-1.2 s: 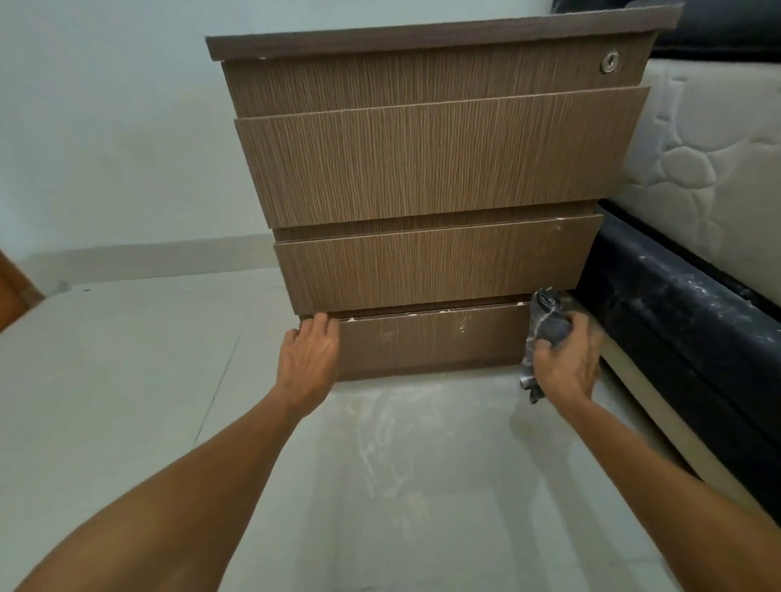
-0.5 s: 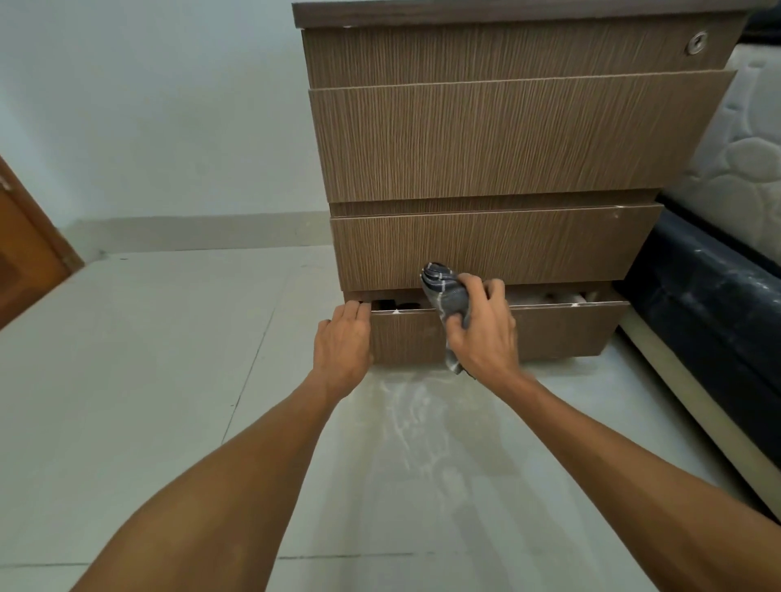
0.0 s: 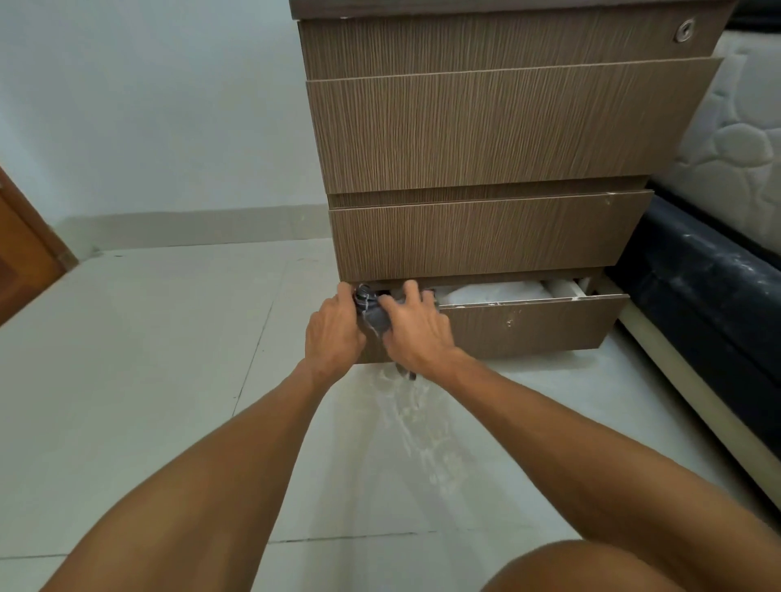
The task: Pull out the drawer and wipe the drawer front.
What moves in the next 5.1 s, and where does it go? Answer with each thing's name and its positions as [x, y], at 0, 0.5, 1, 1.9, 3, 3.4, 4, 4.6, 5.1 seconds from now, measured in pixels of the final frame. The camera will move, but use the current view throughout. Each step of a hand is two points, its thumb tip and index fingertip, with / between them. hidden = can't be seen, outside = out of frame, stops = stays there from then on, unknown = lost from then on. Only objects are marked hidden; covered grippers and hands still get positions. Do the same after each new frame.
gray plaid rag: [378, 317] [460, 302] [577, 296] [600, 339] [494, 293] [393, 310] [364, 322] [472, 323] [577, 332]
brown wood-grain drawer: [488, 327] [480, 326] [477, 329] [472, 313] stops
left hand: [356, 320]/[351, 299] [397, 310]/[392, 303] [426, 306]/[417, 302] [409, 301]/[410, 296] [328, 299]/[337, 300] [330, 297]/[344, 292] [334, 304]/[344, 289] [415, 320]/[436, 290] [415, 327]/[440, 296]
right hand: [382, 324]/[384, 301] [463, 330]/[461, 302] [581, 323]/[580, 297] [587, 340]/[589, 338] [494, 295]/[512, 293] [395, 311]/[414, 307] [367, 355]/[346, 335] [488, 342]/[470, 326] [583, 326]/[606, 316]

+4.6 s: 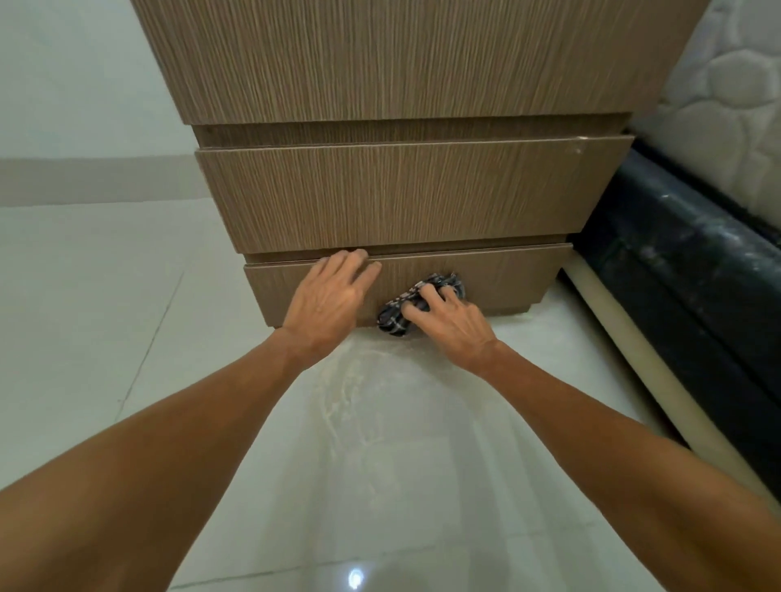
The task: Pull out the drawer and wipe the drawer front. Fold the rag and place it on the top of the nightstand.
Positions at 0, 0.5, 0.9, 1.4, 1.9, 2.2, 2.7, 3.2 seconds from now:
gray plaid rag: [415, 302] [535, 309] [500, 313] [381, 327] [260, 367] [199, 421] hidden hidden
left hand: [342, 301]/[368, 262] [343, 308]/[374, 270] [306, 298]/[348, 263] [287, 294]/[325, 266] [187, 321]/[228, 296] [88, 405]/[133, 382] unknown
right hand: [433, 323]/[412, 305] [541, 302]/[566, 291] [523, 286]/[501, 299] [391, 320]/[385, 313] [268, 353]/[263, 347] [219, 362]/[199, 387] unknown

